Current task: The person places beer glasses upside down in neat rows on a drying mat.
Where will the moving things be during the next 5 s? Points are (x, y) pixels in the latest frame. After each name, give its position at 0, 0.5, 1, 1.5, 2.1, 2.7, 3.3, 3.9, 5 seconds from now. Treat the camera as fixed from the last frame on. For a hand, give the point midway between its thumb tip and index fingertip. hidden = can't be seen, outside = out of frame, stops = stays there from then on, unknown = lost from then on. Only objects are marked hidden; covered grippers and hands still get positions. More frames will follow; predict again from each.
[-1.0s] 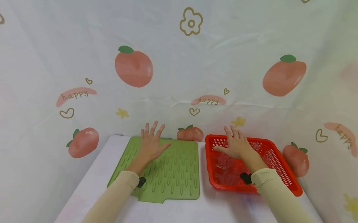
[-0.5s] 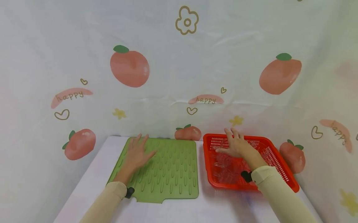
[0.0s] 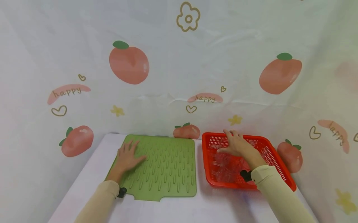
clear glass beer mug: (223, 155) (223, 155) (223, 155) (222, 154) (222, 148) (218, 138) (209, 131) (195, 130) (165, 138)
left hand: (139, 149) (131, 152) stops
right hand: (220, 142) (218, 143) (218, 146) (218, 146) (217, 142) (217, 131) (212, 127) (202, 126) (173, 136)

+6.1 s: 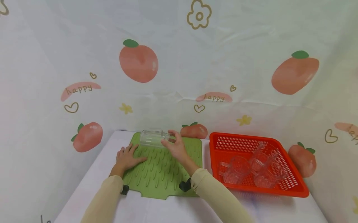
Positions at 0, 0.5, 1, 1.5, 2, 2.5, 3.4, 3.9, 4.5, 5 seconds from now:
clear glass beer mug: (156, 139) (153, 138) (151, 138) (149, 140) (148, 141) (148, 143) (146, 143) (148, 141) (155, 139) (152, 138)
left hand: (139, 152) (139, 152) (135, 150) (137, 139) (140, 142) (140, 143) (139, 138) (133, 133) (129, 149) (130, 156)
right hand: (163, 136) (161, 135) (159, 135) (157, 137) (157, 138) (158, 138) (148, 148) (151, 146) (155, 142) (150, 146)

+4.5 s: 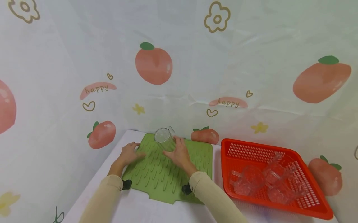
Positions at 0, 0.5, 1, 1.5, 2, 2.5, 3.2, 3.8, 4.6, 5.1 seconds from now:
clear glass beer mug: (166, 141) (163, 140) (159, 141) (157, 140) (154, 142) stops
right hand: (166, 144) (160, 148) (156, 145) (154, 145) (153, 147) (153, 146) (157, 147) (160, 147) (166, 148) (179, 150)

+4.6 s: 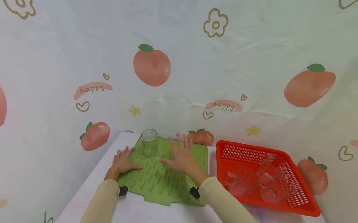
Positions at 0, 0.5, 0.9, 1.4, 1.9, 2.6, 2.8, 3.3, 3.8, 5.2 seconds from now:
clear glass beer mug: (243, 181) (243, 181) (243, 181) (243, 181) (243, 181) (243, 181) (243, 181) (243, 181) (242, 181) (242, 155)
right hand: (163, 149) (176, 151) (186, 152) (198, 156) (216, 158) (232, 168) (233, 172) (236, 179) (237, 182) (244, 153)

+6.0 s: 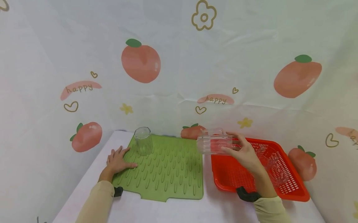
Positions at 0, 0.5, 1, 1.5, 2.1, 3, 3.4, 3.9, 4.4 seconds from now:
clear glass beer mug: (215, 143) (202, 142) (190, 144) (185, 143) (182, 143) (179, 143) (179, 143) (178, 144) (176, 144)
right hand: (223, 141) (210, 140) (197, 141) (192, 139) (188, 136) stops

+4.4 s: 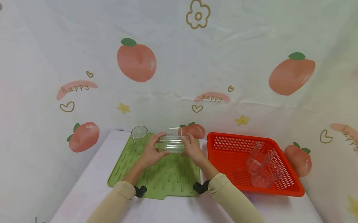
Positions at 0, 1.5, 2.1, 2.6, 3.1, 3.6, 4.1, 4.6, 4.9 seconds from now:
left hand: (167, 144) (166, 142) (147, 132) (133, 136) (128, 145) (130, 153) stops
right hand: (183, 136) (169, 146) (170, 142) stops

